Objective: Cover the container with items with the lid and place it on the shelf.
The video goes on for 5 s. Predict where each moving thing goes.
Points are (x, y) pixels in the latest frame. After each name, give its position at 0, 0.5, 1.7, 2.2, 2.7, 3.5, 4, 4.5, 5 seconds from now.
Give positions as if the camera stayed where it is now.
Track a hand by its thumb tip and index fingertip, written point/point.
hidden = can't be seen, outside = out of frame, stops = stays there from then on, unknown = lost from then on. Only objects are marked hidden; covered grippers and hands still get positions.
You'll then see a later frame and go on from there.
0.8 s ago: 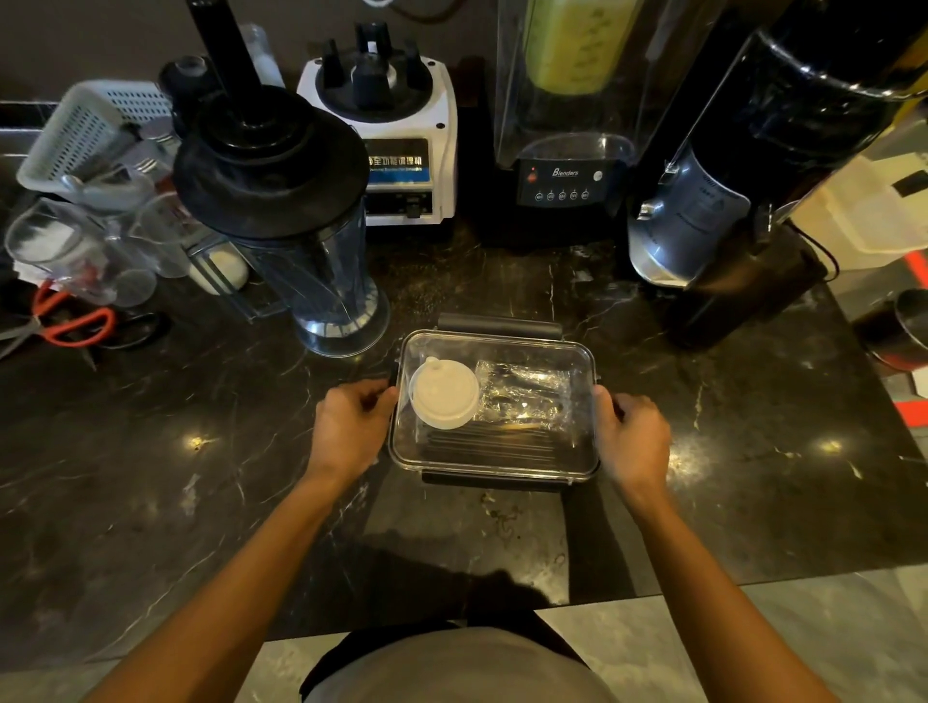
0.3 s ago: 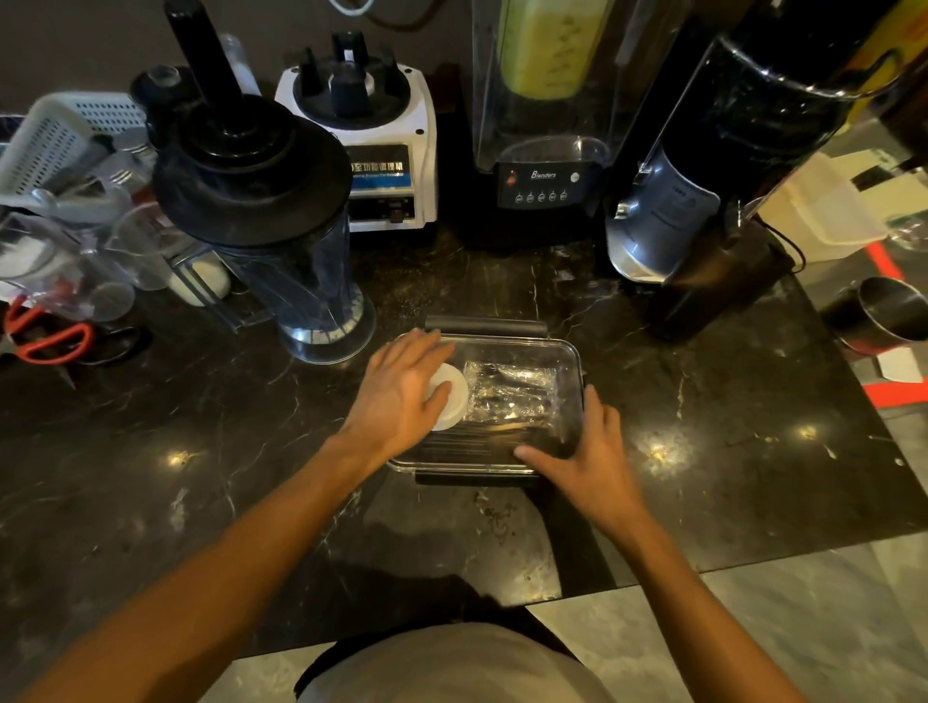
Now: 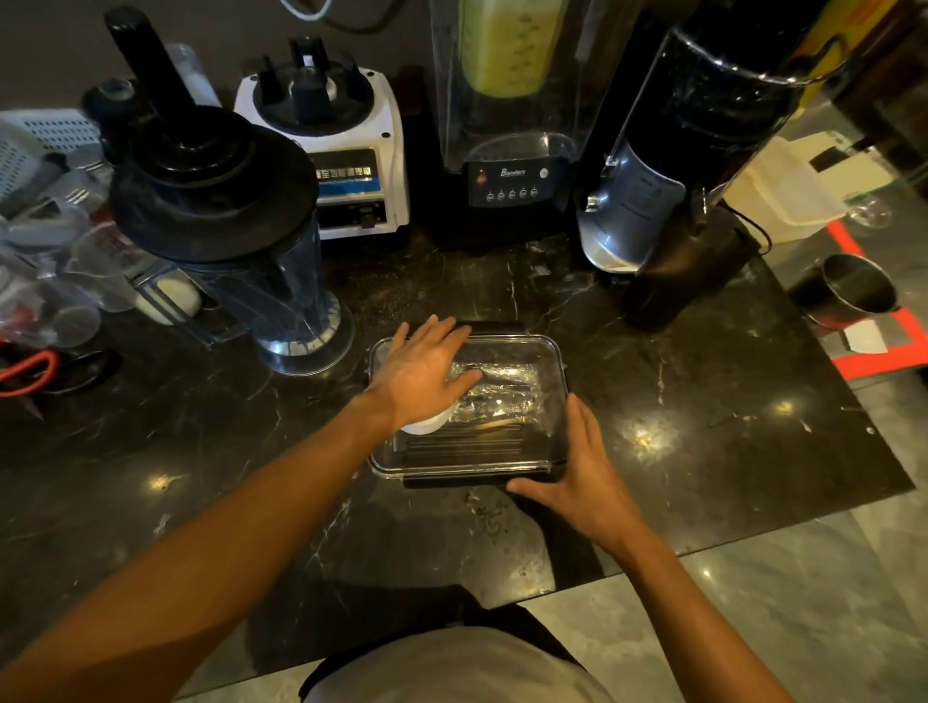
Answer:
clear lidded plastic container with items inside: (468, 404) (467, 406) (475, 388) (530, 255) outside hidden hidden hidden hidden
left hand: (475, 369)/(464, 323) (484, 365)/(464, 324) (405, 435)/(401, 421) (417, 322)/(414, 295) outside unknown
right hand: (506, 488)/(561, 389) (506, 486)/(559, 391) (561, 421)/(555, 409) (662, 296)/(639, 282) outside unknown

